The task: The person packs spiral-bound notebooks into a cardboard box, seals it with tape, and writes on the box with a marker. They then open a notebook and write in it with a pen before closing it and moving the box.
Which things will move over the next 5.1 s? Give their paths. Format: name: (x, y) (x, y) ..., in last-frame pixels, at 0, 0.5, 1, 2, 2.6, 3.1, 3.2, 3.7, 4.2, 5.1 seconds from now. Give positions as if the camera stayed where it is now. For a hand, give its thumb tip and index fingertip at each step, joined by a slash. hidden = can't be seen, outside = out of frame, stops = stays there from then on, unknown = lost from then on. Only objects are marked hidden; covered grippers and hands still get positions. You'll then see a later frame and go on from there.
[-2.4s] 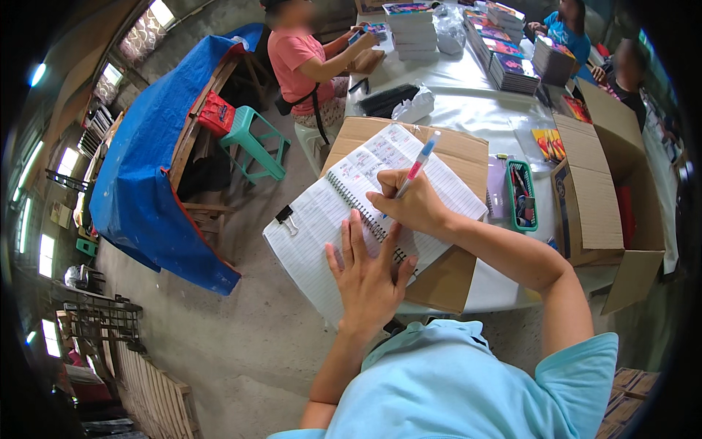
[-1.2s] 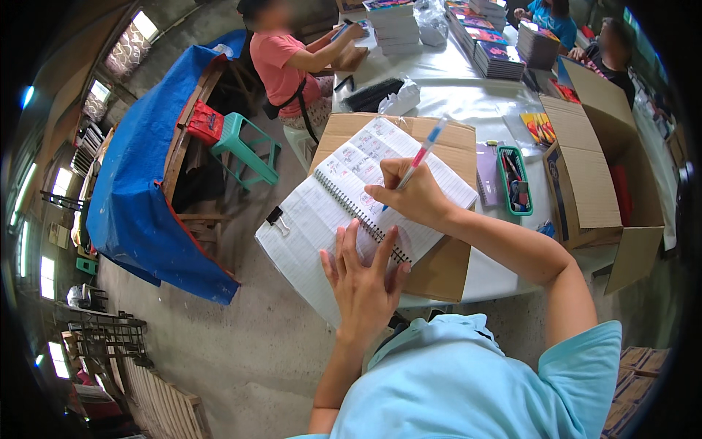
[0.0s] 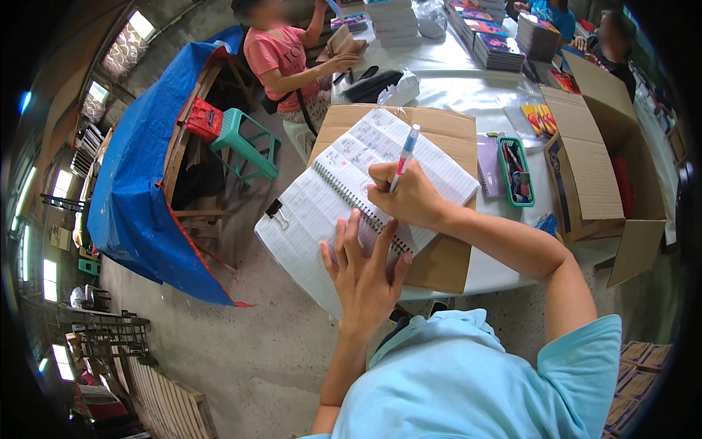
pink and blue pen: (403, 160) (402, 159) (398, 162) (403, 157) (406, 154) (404, 152) (406, 151) (404, 151) (421, 140) (445, 157)
left hand: (407, 254)/(393, 223) (407, 253)/(392, 223) (408, 254)/(393, 224) (408, 255)/(391, 223) (406, 254)/(393, 222) (408, 255)/(393, 222) (407, 255)/(393, 222) (406, 254)/(392, 224) (405, 254)/(392, 224) (330, 268)/(281, 249)
right hand: (371, 187)/(394, 190) (370, 188)/(392, 190) (372, 189)/(394, 190) (375, 183)/(396, 185) (380, 180)/(401, 184) (382, 180)/(401, 183) (382, 180)/(401, 182) (382, 185)/(395, 184) (386, 167)/(408, 169) (405, 161)/(421, 175)

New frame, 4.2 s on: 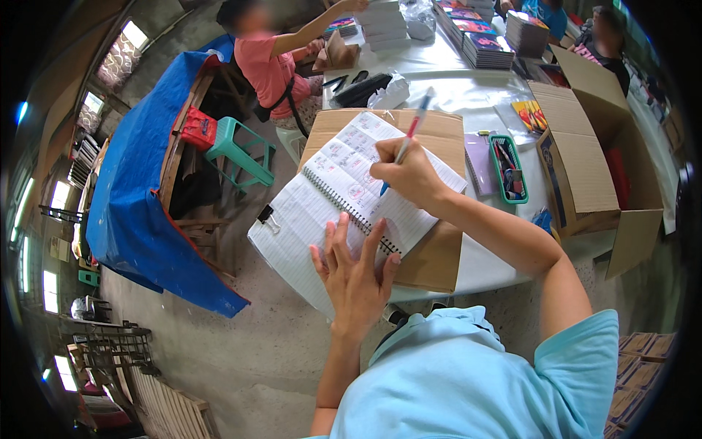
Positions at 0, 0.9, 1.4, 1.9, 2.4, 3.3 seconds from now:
black-covered spiral notebook: (351, 211) (349, 212) (398, 181) (442, 104) stops
pink and blue pen: (407, 142) (431, 157) (495, 169) (504, 104) hidden hidden
left hand: (395, 255)/(381, 226) (321, 271)/(274, 253) (453, 250)/(444, 199) (409, 221)/(372, 191) (377, 239)/(360, 219) (329, 108)/(348, 109)
right hand: (374, 170)/(395, 170) (391, 163)/(409, 176) (489, 172)/(468, 180) (493, 109)/(494, 110) (514, 176)/(522, 160) (452, 301)/(483, 283)

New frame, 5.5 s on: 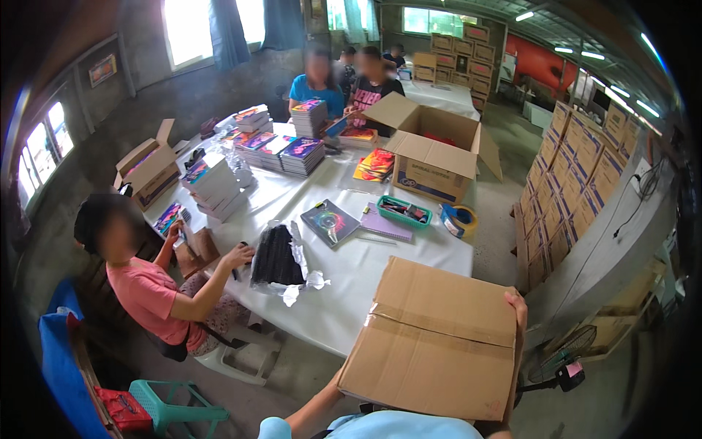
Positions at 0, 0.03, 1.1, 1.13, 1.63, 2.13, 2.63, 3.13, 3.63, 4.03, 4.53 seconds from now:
taped cardboard box: (435, 336) (433, 336) (423, 314) (423, 315) (424, 315) (422, 314) (427, 321) (432, 339) (447, 415) outside hidden
right hand: (514, 299)/(506, 304) (511, 296)/(503, 302) (485, 256)/(470, 253) (485, 256)/(470, 252) (486, 257)/(471, 253) (486, 255)/(471, 251) (484, 258)/(471, 254) (508, 295)/(501, 304) (541, 410)/(529, 409) unknown

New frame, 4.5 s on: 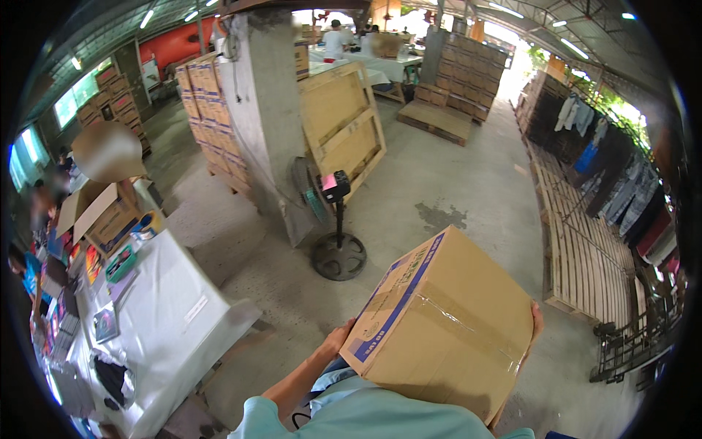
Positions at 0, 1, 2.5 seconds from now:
taped cardboard box: (444, 324) (415, 221) (216, 200)
left hand: (353, 321)/(356, 334) (352, 271)/(363, 281) (202, 272)/(217, 274)
right hand: (532, 301)/(521, 303) (470, 172)/(464, 176) (232, 130)/(223, 142)

